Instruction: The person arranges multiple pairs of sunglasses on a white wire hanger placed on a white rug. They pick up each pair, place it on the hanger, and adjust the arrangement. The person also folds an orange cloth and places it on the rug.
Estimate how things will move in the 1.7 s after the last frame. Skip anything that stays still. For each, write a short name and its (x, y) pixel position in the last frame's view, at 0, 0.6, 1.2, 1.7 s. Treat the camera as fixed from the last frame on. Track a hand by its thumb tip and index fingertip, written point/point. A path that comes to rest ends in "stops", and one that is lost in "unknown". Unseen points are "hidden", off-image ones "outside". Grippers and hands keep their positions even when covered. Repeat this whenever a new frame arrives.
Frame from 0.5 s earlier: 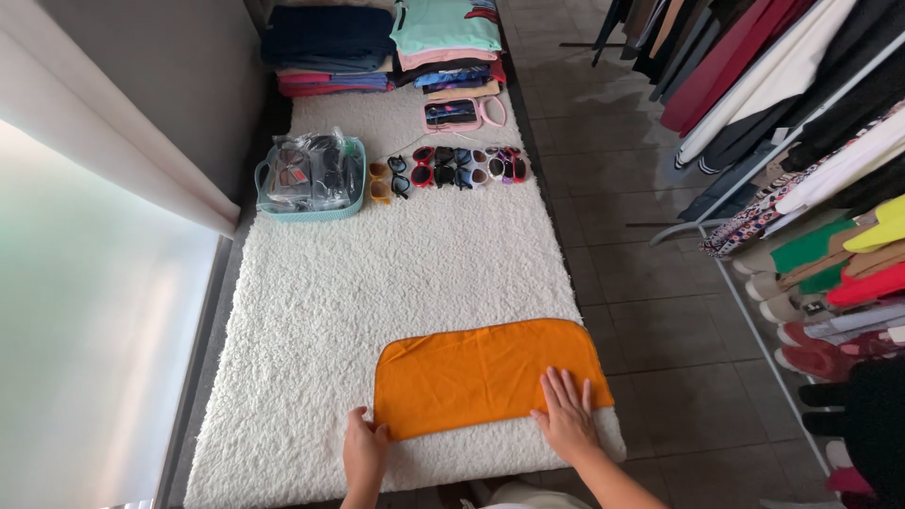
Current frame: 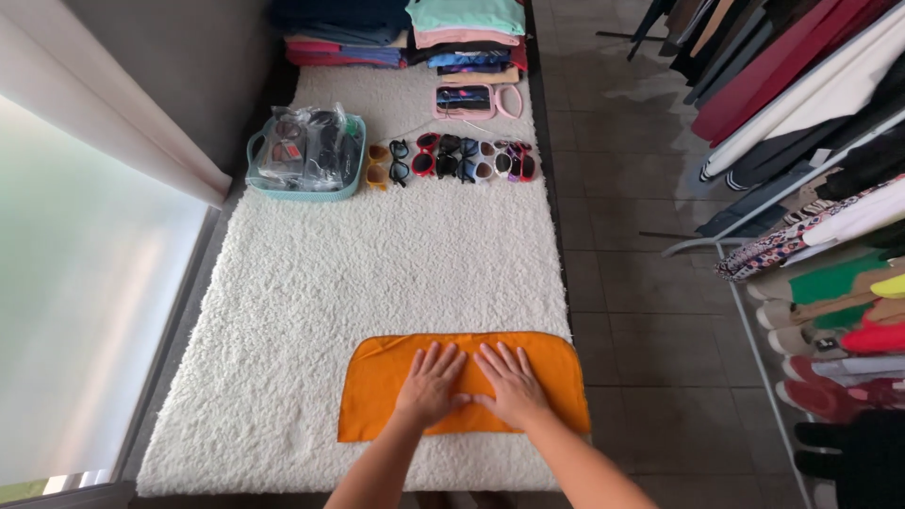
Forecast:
orange cloth: (462, 385) (462, 385) (468, 378) (474, 227)
left hand: (472, 397)/(463, 353) (368, 400)/(342, 403) (363, 352)/(371, 359) (356, 216)/(359, 216)
right hand: (470, 395)/(475, 352) (553, 374)/(576, 360) (564, 350)/(580, 363) (584, 210)/(581, 213)

